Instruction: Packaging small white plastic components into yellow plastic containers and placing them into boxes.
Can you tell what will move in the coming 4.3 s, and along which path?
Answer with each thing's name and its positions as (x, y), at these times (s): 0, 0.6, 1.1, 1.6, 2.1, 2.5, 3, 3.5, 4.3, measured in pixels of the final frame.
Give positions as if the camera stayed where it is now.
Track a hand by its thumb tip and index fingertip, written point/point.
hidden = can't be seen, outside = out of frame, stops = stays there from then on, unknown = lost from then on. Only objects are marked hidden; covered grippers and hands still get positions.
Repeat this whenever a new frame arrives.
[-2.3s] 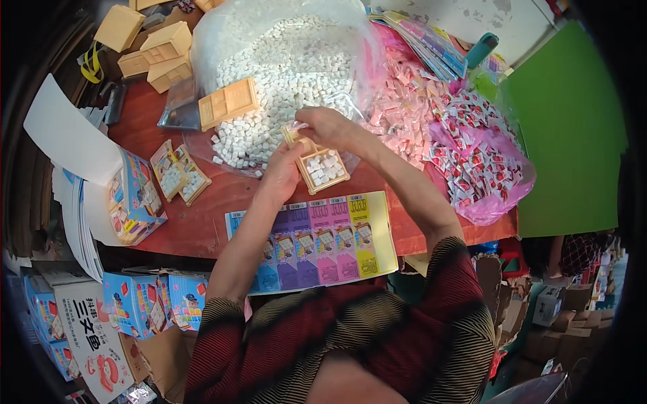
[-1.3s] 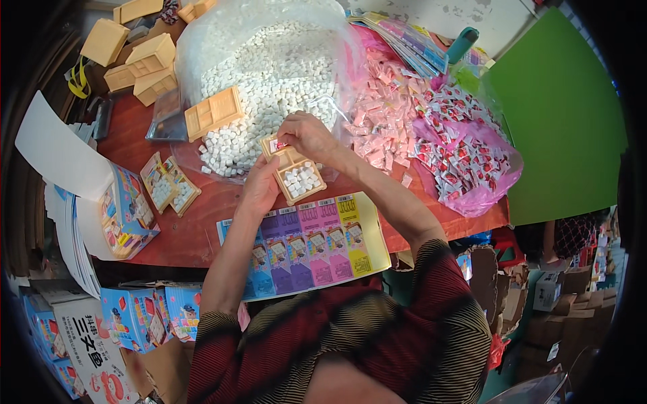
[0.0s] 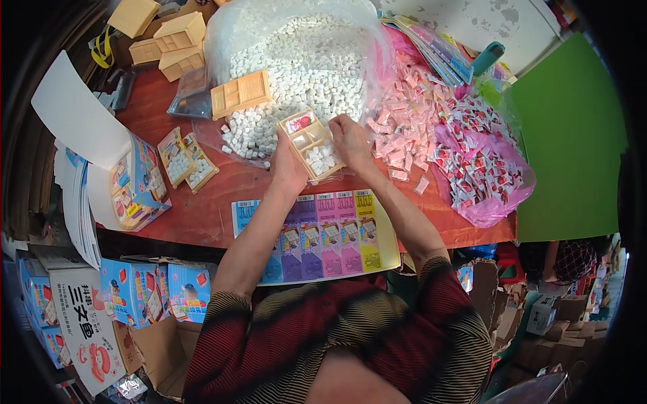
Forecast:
yellow compartment tray: (311, 145) (318, 160) (321, 160) (308, 196) (313, 196) (312, 191) (317, 183) (326, 184) (325, 184)
yellow sticker label: (368, 230) (368, 230) (368, 230) (368, 230) (367, 235) (369, 246) (469, 185) (337, 179) (328, 182)
red and white sachet: (298, 124) (308, 134) (311, 137) (298, 173) (302, 172) (302, 168) (305, 160) (314, 161) (318, 159)
clear plastic lid: (317, 141) (319, 160) (322, 155) (309, 196) (316, 195) (315, 190) (319, 183) (327, 185) (326, 184)
left hand: (280, 130)/(309, 123) (303, 138)/(317, 136) (312, 146)/(314, 138) (299, 185)/(303, 175) (303, 187)/(305, 175) (303, 183)/(304, 170) (309, 177)/(309, 163) (318, 175)/(318, 161) (319, 176)/(319, 162)
right hand: (334, 122)/(335, 126) (326, 134)/(331, 118) (331, 134)/(336, 121) (366, 198)/(366, 190) (365, 202)/(365, 197) (361, 233)/(358, 222) (464, 176)/(463, 178) (358, 158)/(362, 154) (340, 180)/(350, 166)

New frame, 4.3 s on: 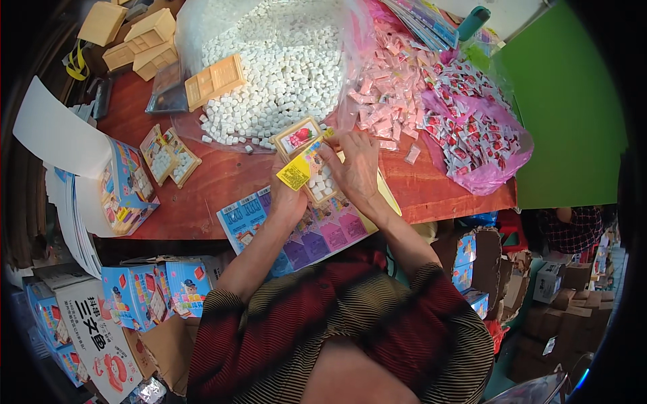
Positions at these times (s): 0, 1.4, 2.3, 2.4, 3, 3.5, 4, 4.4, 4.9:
yellow compartment tray: (309, 162) (328, 148) (322, 146) (336, 170) (342, 179) (271, 166) (159, 155) (153, 159) (153, 159)
yellow sticker label: (308, 160) (337, 146) (322, 158) (315, 159) (286, 163) (265, 166) (156, 151) (152, 156) (152, 156)
red and white sachet: (299, 137) (330, 121) (324, 145) (317, 144) (286, 143) (263, 142) (148, 141) hidden hidden
clear plastic lid: (309, 162) (329, 147) (322, 148) (316, 150) (291, 158) (272, 165) hidden hidden hidden
left hand: (302, 154)/(301, 140) (316, 158)/(300, 151) (309, 164)/(312, 154) (313, 179)/(316, 168) (313, 196)/(314, 183) (270, 175)/(272, 165) (157, 153)/(141, 155) (201, 136)/(187, 129) (226, 99)/(233, 98)
right hand: (324, 156)/(333, 140) (341, 150)/(333, 146) (337, 166)/(340, 141) (339, 183)/(336, 161) (340, 202)/(332, 184) (279, 157)/(273, 141) (222, 101)/(218, 96) (240, 89)/(242, 89) (244, 94)/(247, 91)

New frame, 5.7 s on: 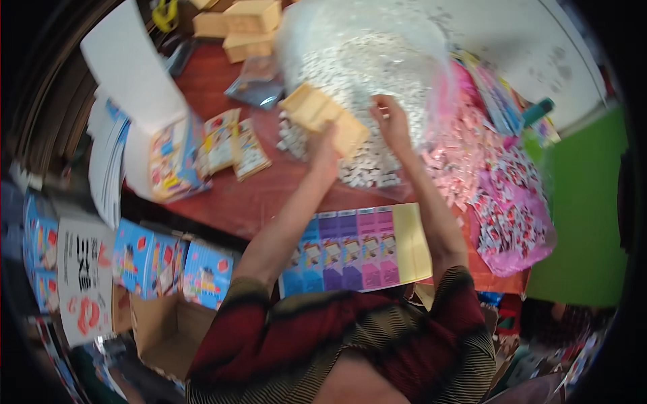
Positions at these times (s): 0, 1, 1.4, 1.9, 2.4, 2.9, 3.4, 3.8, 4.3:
yellow compartment tray: (334, 123) (346, 125) (344, 125) (337, 118) (356, 164) stops
handful of small white pieces: hidden (365, 128) (361, 131) (351, 123) (365, 175) stops
left hand: (334, 123)/(331, 118) (347, 122)/(346, 121) (345, 121)/(351, 117) (334, 115)/(348, 112) (355, 160)/(366, 158) (356, 163)/(368, 160) (354, 163)/(364, 160) stops
right hand: (371, 113)/(376, 101) (384, 110)/(382, 109) (388, 103)/(390, 100) (410, 135)/(413, 128) (492, 207)/(493, 203) (474, 208)/(474, 207) (470, 183)/(474, 189) (456, 182)/(464, 188) (467, 179)/(468, 181)

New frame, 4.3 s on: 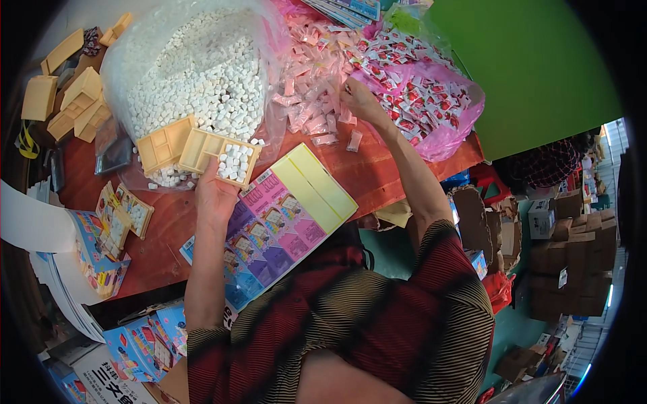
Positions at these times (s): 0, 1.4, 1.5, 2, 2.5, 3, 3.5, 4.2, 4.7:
yellow compartment tray: (219, 157) (254, 157) (253, 158) (236, 155) (229, 156) (218, 168) (214, 168) (215, 167) (220, 153)
red and white sachet: (347, 89) hidden hidden (221, 134) (212, 138) (198, 152) (193, 153) (195, 151) (198, 138)
clear plastic lid: hidden hidden hidden (202, 54) (210, 57) (227, 94) (230, 92) (225, 62) (222, 105)
handful of small white pieces: (235, 163) (264, 169) (263, 172) (248, 171) (242, 168) (233, 178) (229, 179) (231, 176) (235, 162)
left hand: (215, 157)/(222, 146) (252, 155)/(256, 143) (252, 158)/(251, 147) (239, 159)/(245, 141) (230, 159)/(232, 145) (214, 170)/(215, 155) (208, 172)/(209, 157) (210, 168)/(209, 154) (186, 156)/(214, 134)
right hand: (342, 91)/(346, 92) (224, 143)/(221, 126) (223, 153)/(217, 132) (215, 75)/(221, 72) (228, 64)/(232, 64) (256, 111)/(261, 108) (242, 111)/(246, 110) (245, 76)/(248, 74) (246, 104)/(248, 110)

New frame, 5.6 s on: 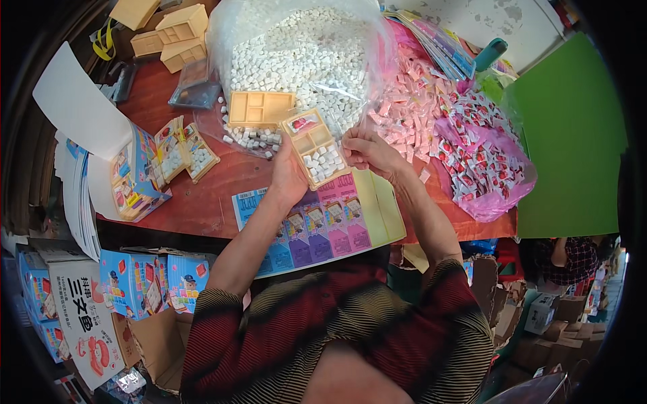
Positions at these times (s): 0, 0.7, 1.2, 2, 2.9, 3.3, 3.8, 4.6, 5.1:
yellow compartment tray: (314, 147) (312, 158) (296, 187) (291, 182) (318, 175) (316, 166) (334, 168) (334, 152) (323, 152)
pink sticker label: (353, 212) (353, 212) (355, 218) (409, 186) (318, 164) (310, 162) (326, 165) (338, 148) (324, 147)
red and white sachet: (302, 123) (305, 133) (287, 164) (279, 158) (306, 149) (302, 142) (324, 143) (329, 128) (311, 135)
clear plastic lid: (344, 126) (315, 159) (296, 187) (290, 182) (318, 175) (316, 166) (334, 168) (334, 152) (323, 152)
handful of small white pieces: (323, 163) (319, 177) (304, 203) (299, 196) (328, 190) (327, 183) (342, 188) (334, 176) (333, 172)
left hand: (284, 134)/(318, 129) (314, 160)/(316, 147) (297, 186)/(298, 172) (293, 179)/(292, 167) (319, 175)/(317, 161) (312, 171)/(316, 161) (338, 175)/(340, 162) (322, 165)/(298, 151) (319, 161)/(325, 153)
right hand: (346, 146)/(349, 151) (335, 154)/(330, 155) (352, 188)/(351, 177) (431, 180)/(434, 173) (351, 151)/(355, 147) (355, 153)/(347, 151) (353, 161)/(349, 163) (352, 160)/(351, 158) (362, 158)/(379, 151)

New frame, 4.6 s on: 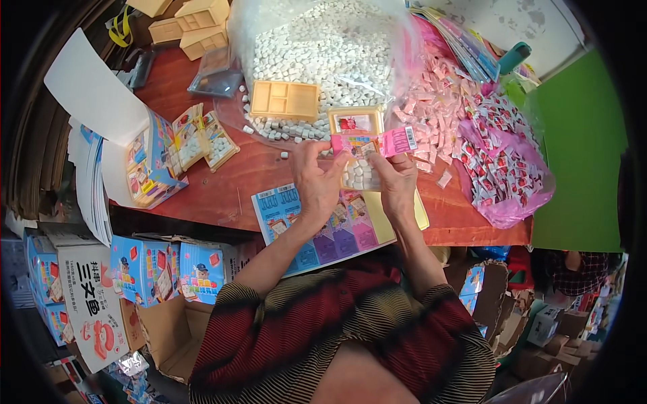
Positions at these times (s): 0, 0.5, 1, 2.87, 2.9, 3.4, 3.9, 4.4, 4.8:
yellow compartment tray: (359, 147) (347, 147) (354, 167) (187, 134) stops
nested empty yellow trays: (285, 101) (285, 101) (285, 101) (288, 100) (288, 100) (280, 92) (286, 90) (294, 102) (299, 105)
pink sticker label: (364, 144) (349, 142) hidden (184, 129) stops
red and white sachet: (355, 123) (336, 129) hidden hidden hidden hidden hidden hidden hidden
left hand: (346, 160)/(322, 144) (343, 156)/(349, 148) (347, 178)/(346, 173) (282, 144)/(279, 135) (282, 144)/(279, 135) (289, 110)/(289, 106) (285, 99)/(284, 92) (288, 108)/(289, 93) (296, 107)/(291, 94)
right hand: (377, 157)/(375, 155) (387, 155)/(404, 150) (366, 183)/(360, 173) (302, 121)/(304, 120) (302, 121)/(304, 120) (300, 111)/(304, 110) (301, 99)/(302, 106) (297, 102)/(301, 110) (305, 105)/(305, 113)

